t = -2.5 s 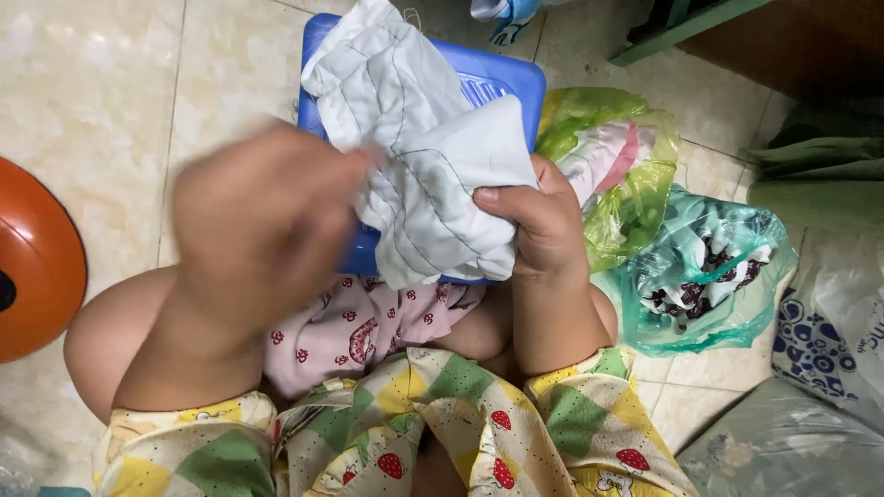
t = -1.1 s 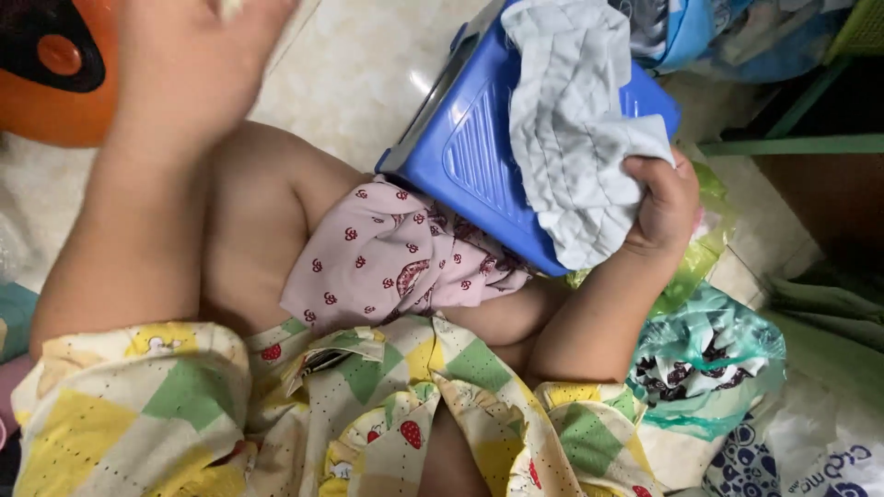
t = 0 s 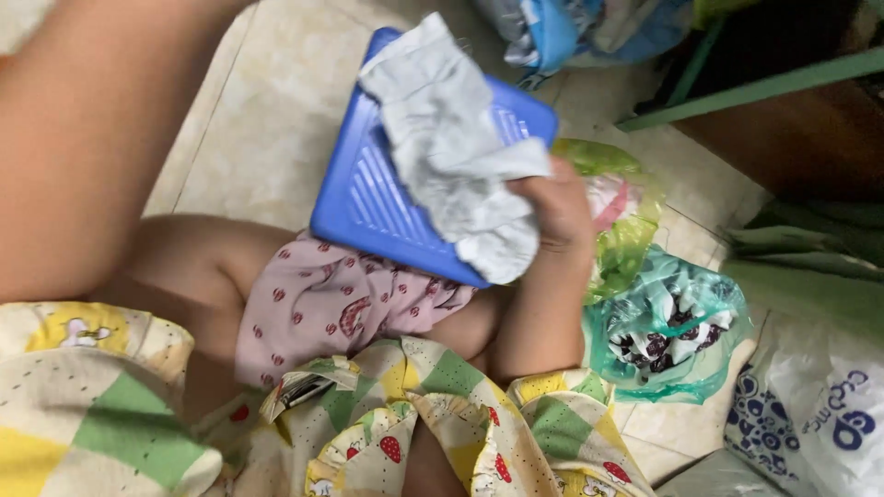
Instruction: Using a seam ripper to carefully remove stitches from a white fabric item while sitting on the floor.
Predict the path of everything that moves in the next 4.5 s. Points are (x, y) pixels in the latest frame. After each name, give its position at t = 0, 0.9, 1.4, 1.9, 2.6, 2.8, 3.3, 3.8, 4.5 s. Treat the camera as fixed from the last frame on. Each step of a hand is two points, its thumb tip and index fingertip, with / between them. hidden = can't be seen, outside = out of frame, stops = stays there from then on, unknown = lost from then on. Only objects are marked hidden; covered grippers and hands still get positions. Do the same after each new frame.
white fabric with dark stitching: (453, 149) (456, 166) (453, 147) (479, 152) (499, 153) (500, 150) (506, 159) (507, 152) (513, 143)
seam ripper with cream handle: hidden hidden hidden hidden (445, 119) (462, 139) (525, 161) (519, 162) (521, 169)
left hand: (410, 22)/(401, 15) (505, 1)/outside unknown
right hand: (514, 187)/(519, 167) (485, 190)/(484, 187) (482, 181)/(481, 181) (525, 166)/(516, 141) (521, 202)/(530, 167) (533, 196)/(528, 171) (545, 193)/(529, 172) (556, 190)/(542, 182) (553, 202)/(545, 171)

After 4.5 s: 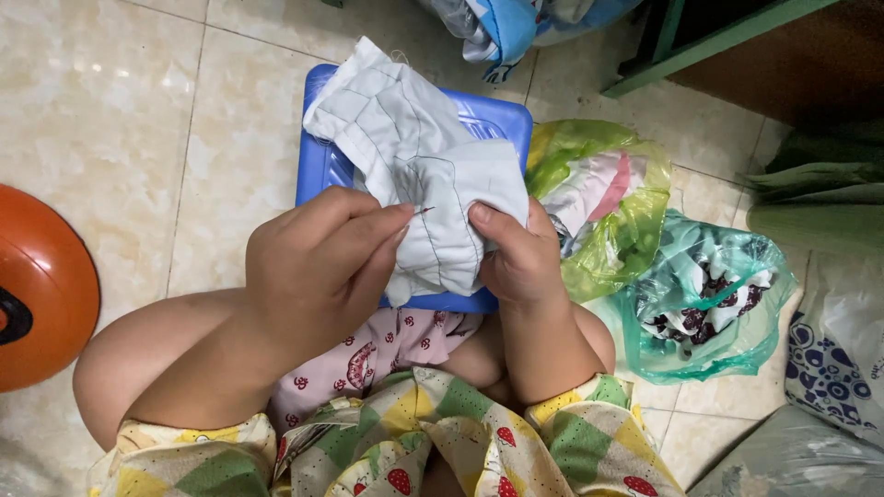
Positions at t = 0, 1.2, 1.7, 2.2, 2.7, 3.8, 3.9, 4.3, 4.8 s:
seam ripper with cream handle: (417, 211) (422, 210) (424, 213) (427, 216) hidden hidden hidden (435, 220) (439, 215)
left hand: (392, 233)/(407, 210) (397, 228)/(411, 208) (335, 190)/(344, 171) (398, 237)/(419, 216) (372, 204)/(379, 177) (382, 210)/(395, 184) (324, 173)/(330, 144) (406, 241)/(425, 218) (406, 242)/(431, 216)
right hand: (483, 217)/(468, 185) (467, 236)/(459, 215) (479, 234)/(467, 191) (478, 233)/(472, 206) (472, 236)/(467, 203) (456, 230)/(449, 209) (457, 228)/(451, 210) (477, 222)/(478, 195) (476, 221)/(476, 203)

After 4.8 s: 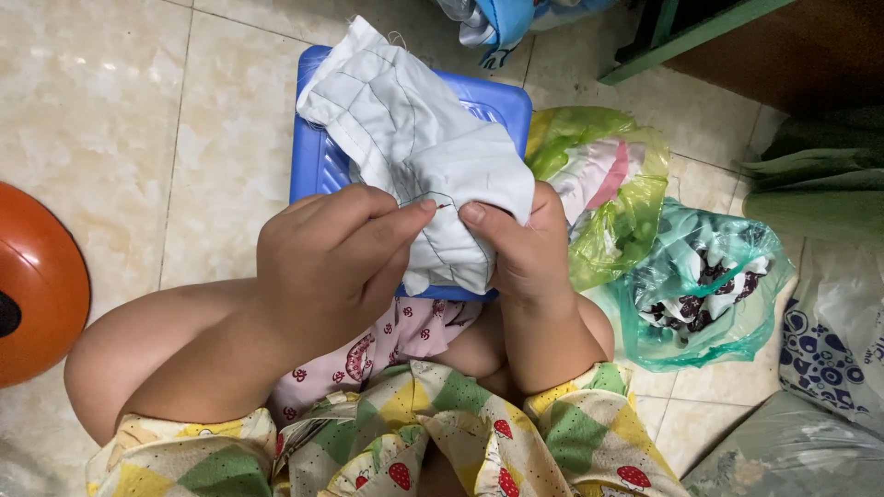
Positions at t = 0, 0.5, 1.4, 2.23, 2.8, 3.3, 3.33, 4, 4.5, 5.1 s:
left hand: (404, 234)/(429, 207) (407, 229)/(428, 206) (406, 219)/(430, 204) (354, 182)/(363, 163) (406, 228)/(427, 205) (408, 217)/(426, 196) (405, 208)/(420, 188) (402, 230)/(429, 209) (350, 169)/(363, 151) (405, 231)/(431, 208)
right hand: (475, 213)/(475, 194) (474, 213)/(474, 195) (474, 213)/(473, 196) (456, 223)/(452, 208) (476, 210)/(475, 189) (471, 214)/(470, 197) (471, 214)/(469, 195) (474, 211)/(473, 191) (460, 216)/(458, 198) (476, 204)/(475, 184)

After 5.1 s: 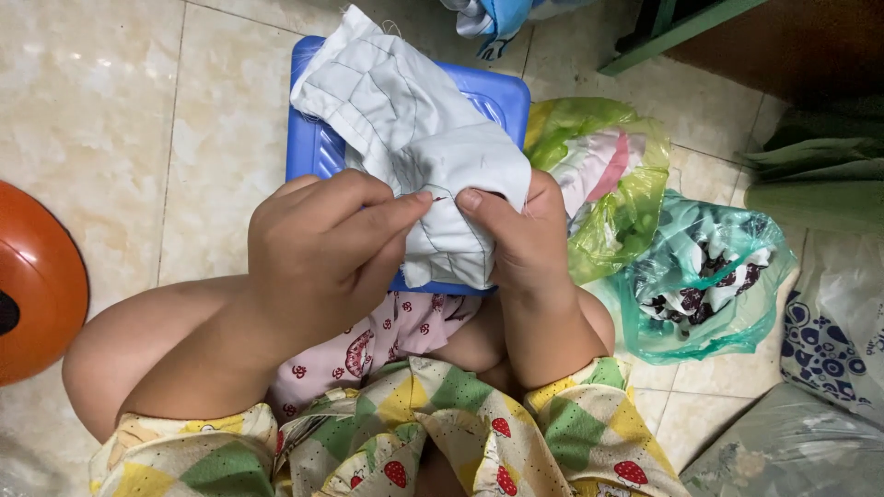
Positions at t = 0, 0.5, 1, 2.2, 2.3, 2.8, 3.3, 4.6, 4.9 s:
left hand: (400, 229)/(427, 206) (397, 202)/(416, 179) (350, 182)/(368, 150) (400, 219)/(422, 192) (401, 218)/(422, 191) (404, 210)/(424, 185) (403, 214)/(423, 187) (401, 212)/(424, 190) (301, 131)/(302, 106)
right hand: (474, 201)/(472, 180) (449, 218)/(452, 181) (464, 204)/(470, 184) (465, 203)/(465, 181) (464, 203)/(464, 180) (461, 207)/(463, 183) (471, 201)/(471, 176) (465, 204)/(465, 179) (456, 208)/(454, 183)

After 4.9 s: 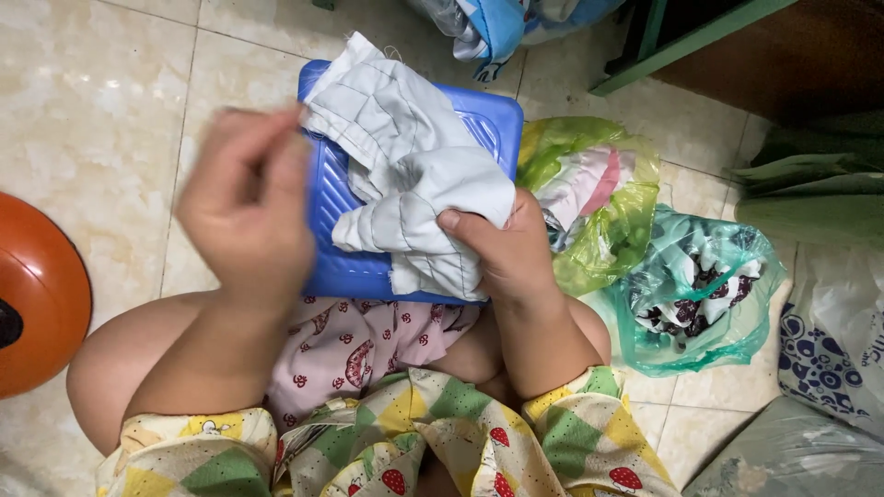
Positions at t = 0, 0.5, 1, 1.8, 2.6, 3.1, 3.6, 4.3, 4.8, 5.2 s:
seam ripper with cream handle: (432, 203) (432, 207) (434, 203) hidden (441, 201) (439, 202) (436, 203) (433, 201) (280, 92) (437, 205)
left hand: (308, 150)/(311, 127) (400, 232)/(423, 209) (403, 229)/(426, 207) (374, 212)/(396, 186) (410, 225)/(432, 201) (287, 132)/(293, 102) (407, 229)/(429, 206) (404, 226)/(425, 203) (287, 135)/(285, 105) (405, 228)/(430, 209)
right hand: (452, 221)/(451, 198) (470, 209)/(469, 191) (469, 213)/(468, 192) (470, 210)/(471, 193) (464, 215)/(462, 192) (460, 218)/(462, 194) (465, 212)/(467, 195) (460, 215)/(461, 200) (455, 220)/(458, 191) (467, 211)/(468, 194)

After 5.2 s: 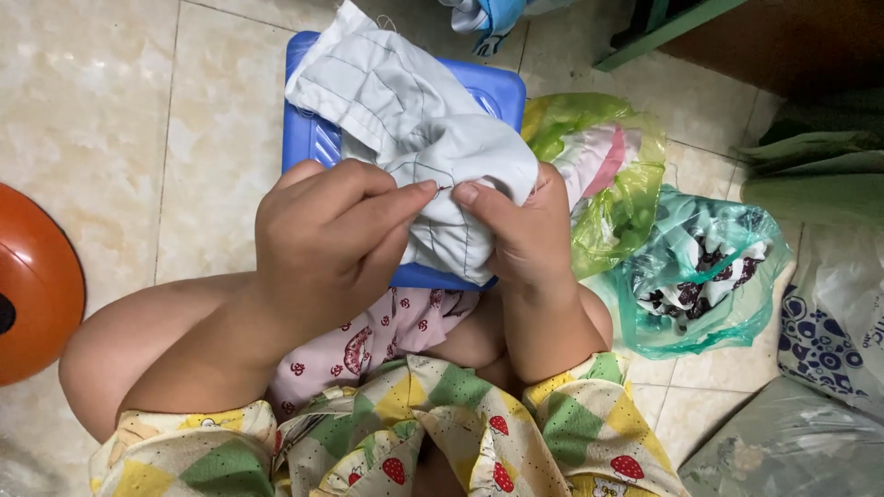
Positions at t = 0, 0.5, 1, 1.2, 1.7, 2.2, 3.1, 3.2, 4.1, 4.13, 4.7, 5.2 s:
left hand: (405, 213)/(432, 192) (404, 213)/(431, 190) (292, 124)/(295, 91) (400, 210)/(426, 200) (404, 212)/(430, 190) (342, 152)/(347, 125) (399, 207)/(425, 189) (385, 188)/(404, 168) (403, 210)/(429, 189) (403, 210)/(429, 189) (399, 204)/(421, 184) (400, 206)/(422, 197)
right hand: (470, 194)/(472, 176) (469, 193)/(472, 176) (466, 199)/(467, 176) (470, 196)/(469, 178) (470, 194)/(469, 175) (453, 211)/(460, 166) (458, 203)/(460, 172) (453, 206)/(457, 172) (468, 192)/(471, 163) stops

